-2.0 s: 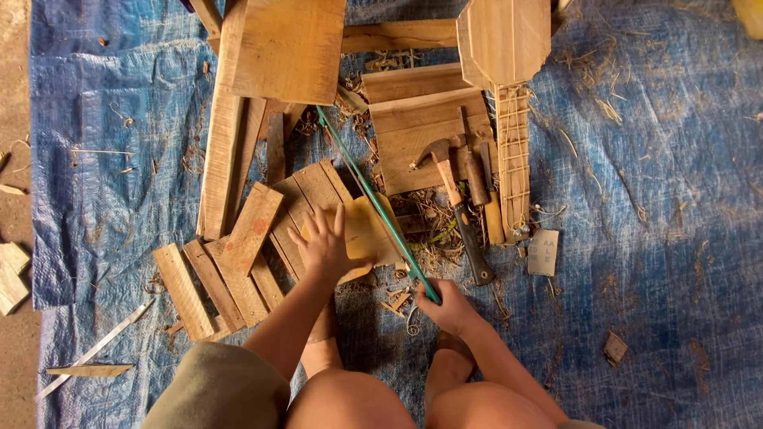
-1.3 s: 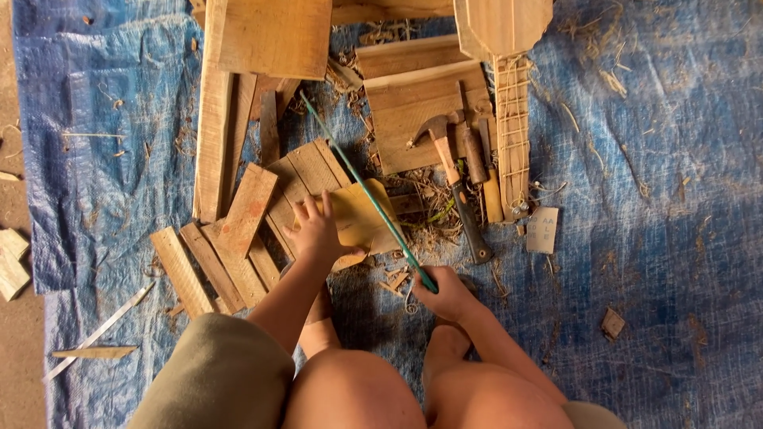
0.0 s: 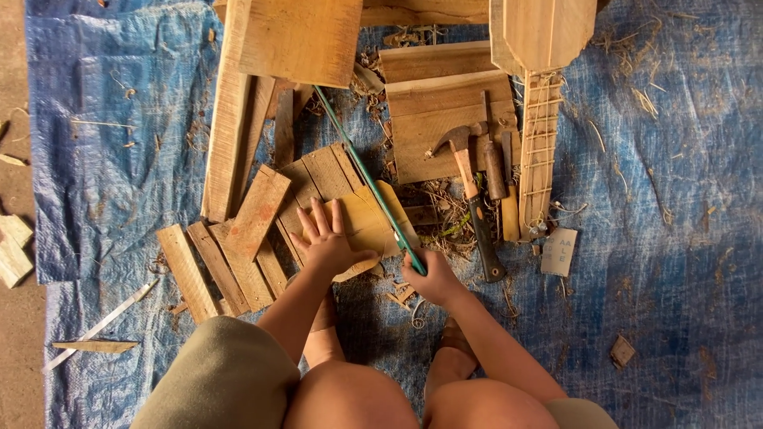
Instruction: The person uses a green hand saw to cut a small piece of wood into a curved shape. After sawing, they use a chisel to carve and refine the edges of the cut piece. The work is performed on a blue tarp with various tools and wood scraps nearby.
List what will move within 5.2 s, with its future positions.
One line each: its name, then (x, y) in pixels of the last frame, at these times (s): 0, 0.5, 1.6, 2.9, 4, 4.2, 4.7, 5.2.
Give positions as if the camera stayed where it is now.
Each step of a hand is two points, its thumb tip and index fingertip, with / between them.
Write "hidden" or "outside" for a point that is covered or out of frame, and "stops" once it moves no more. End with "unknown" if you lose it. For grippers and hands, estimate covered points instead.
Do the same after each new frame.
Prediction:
green hacksaw: (371, 182) (415, 246) (403, 221) (421, 208) (432, 201) (419, 208) (393, 204) (376, 205)
small rounded yellowish wood piece: (365, 224) (360, 224) (363, 231) (355, 225) (349, 233) (349, 220) stops
left hand: (379, 256)/(334, 200) (381, 256)/(332, 203) (376, 262)/(334, 205) (350, 265)/(361, 226) (330, 214)/(322, 211) (334, 213)/(308, 192) (380, 253)/(337, 206) (376, 251)/(338, 208)
right hand: (403, 270)/(412, 280) (465, 347)/(477, 357) (434, 323)/(441, 334) (445, 324)/(453, 336) (455, 326)/(466, 342) (447, 329)/(459, 343) (428, 310)/(442, 322) (422, 303)/(430, 316)

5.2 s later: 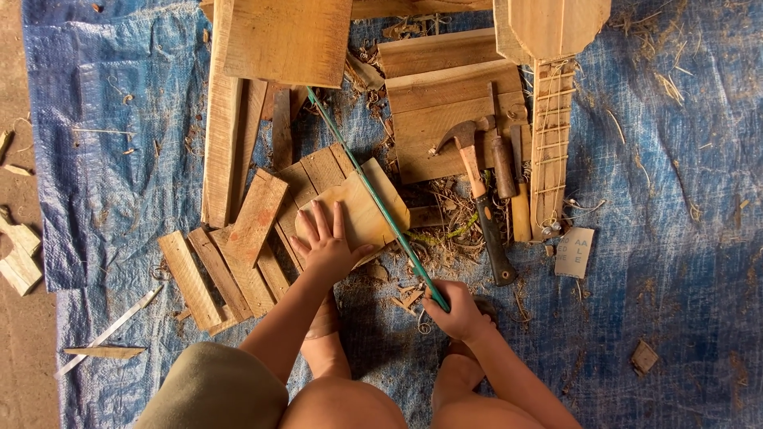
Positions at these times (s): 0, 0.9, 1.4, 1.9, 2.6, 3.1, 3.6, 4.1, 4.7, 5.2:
green hacksaw: (376, 199) (415, 254) (357, 194) (383, 225) (350, 190) (399, 232) (373, 204) (367, 203) (391, 232) (354, 181)
small rounded yellowish wood piece: (353, 212) (345, 216) (343, 219) (342, 220) (338, 217) (343, 211) (344, 214) stops
right hand: (423, 297)/(431, 310) (464, 358)/(476, 370) (407, 285)/(417, 293) (433, 328)/(443, 343) (409, 287)/(419, 302) (454, 331)/(463, 343) (429, 304)/(438, 321) (427, 303)/(434, 316) (440, 336)/(451, 346) (409, 283)/(417, 293)

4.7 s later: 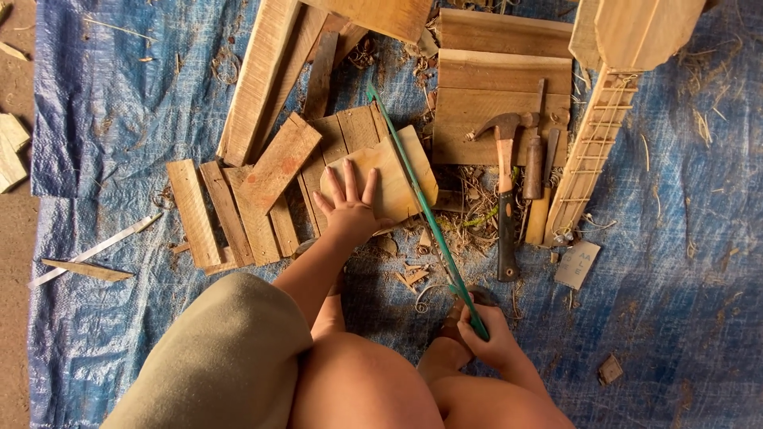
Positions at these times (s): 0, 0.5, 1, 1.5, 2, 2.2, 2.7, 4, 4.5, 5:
green hacksaw: (426, 209) (401, 147) (431, 206) (418, 176) (399, 148) (400, 155) (433, 176) (484, 178) (434, 182) (429, 179)
small rounded yellowish wood piece: (379, 180) (378, 182) (381, 180) (380, 177) (382, 180) (380, 178) (379, 183) (392, 197) (399, 203) (391, 201)
left hand: (398, 225)/(376, 169) (396, 225)/(372, 171) (396, 227)/(374, 170) (396, 221)/(375, 167) (396, 225)/(376, 170) (396, 224)/(374, 168) (389, 224)/(356, 158) (358, 253)/(378, 236) (403, 255)/(389, 188) (393, 256)/(381, 190)
right hand: (457, 321)/(466, 332) (435, 263)/(440, 274) (464, 318)/(470, 333) (447, 293)/(456, 313) (434, 263)/(442, 279) (431, 267)/(440, 281) (450, 299)/(456, 310) (472, 310)/(478, 326) (452, 284)/(457, 299) (453, 283)/(457, 297)

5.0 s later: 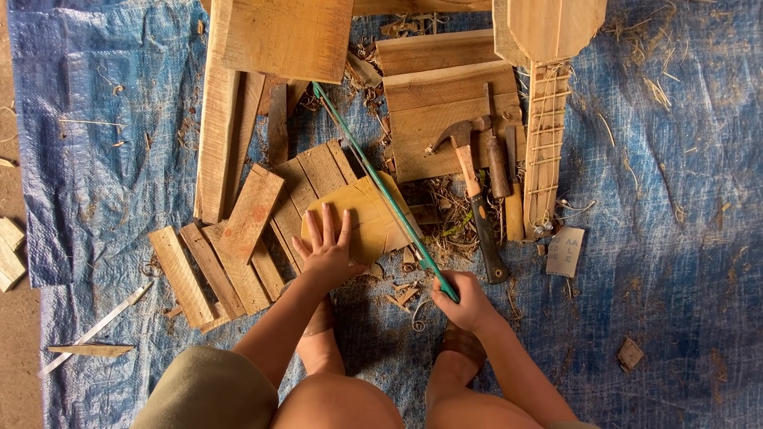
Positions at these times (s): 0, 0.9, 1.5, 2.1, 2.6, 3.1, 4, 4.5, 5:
green hacksaw: (385, 193) (378, 188) (430, 169) (458, 174) (451, 200) stops
small rounded yellowish wood piece: (360, 220) (360, 219) (364, 216) (368, 218) (368, 225) (360, 200) stops
left hand: (372, 272)/(348, 212) (372, 272)/(348, 211) (374, 269)/(349, 210) (378, 262)/(352, 203) (368, 243)/(316, 200) (329, 209)/(328, 193) (330, 210)/(328, 211) (335, 214)/(329, 208) (335, 215)/(325, 209)
right hand: (432, 287)/(438, 301) (421, 279)/(426, 290) (459, 265)/(468, 276) (476, 269)/(490, 245) outside outside unknown

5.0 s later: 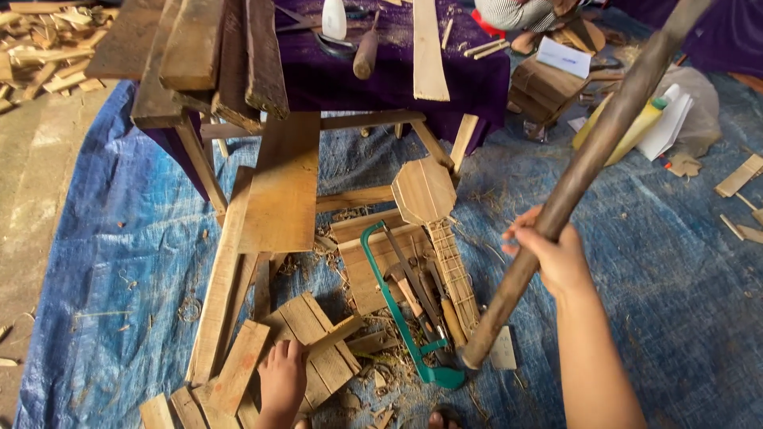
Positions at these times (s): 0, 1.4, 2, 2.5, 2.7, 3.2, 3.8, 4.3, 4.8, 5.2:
small rounded yellowish wood piece: (328, 338) (337, 348) (337, 348) (340, 346) (340, 356) (342, 359) (344, 355) (339, 349) stops
long-handled hooked machete: (620, 113) (393, 358) (387, 371) (387, 369) (389, 380) (388, 387) (390, 383) (377, 379) (383, 381) (386, 377)
left hand: (308, 353)/(300, 350) (327, 357)/(317, 366) (330, 355)/(320, 364) (336, 360)/(325, 368) (337, 363)/(322, 374) (337, 369)/(323, 378) (336, 369)/(325, 381) (334, 364)/(321, 378) (329, 368)/(318, 380) (327, 367)/(314, 376)
right hand: (518, 229)/(527, 216) outside outside outside outside outside outside outside outside outside

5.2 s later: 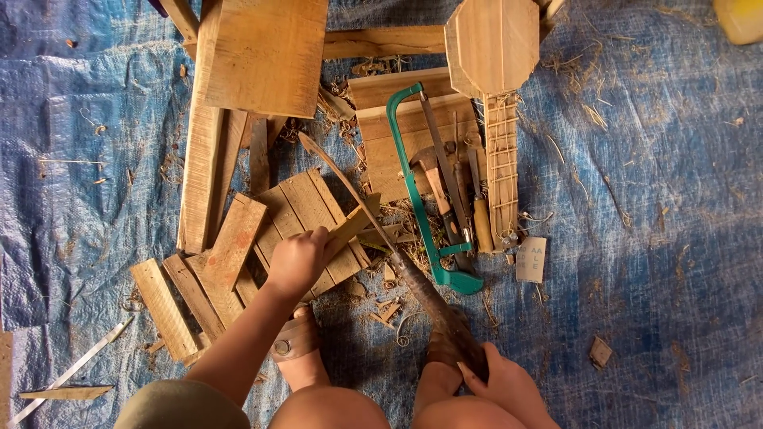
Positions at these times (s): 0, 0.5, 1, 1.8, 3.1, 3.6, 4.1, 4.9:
long-handled hooked machete: (397, 253) (397, 249) (394, 245) (392, 256) (398, 260) (404, 262) stops
right hand: (461, 367)/(474, 358) (456, 365)/(467, 351) (446, 362)/(459, 333) (429, 371)/(432, 332) (423, 333)/(427, 328) (429, 336)/(431, 328) (431, 339)/(434, 331) (439, 347)/(444, 331)

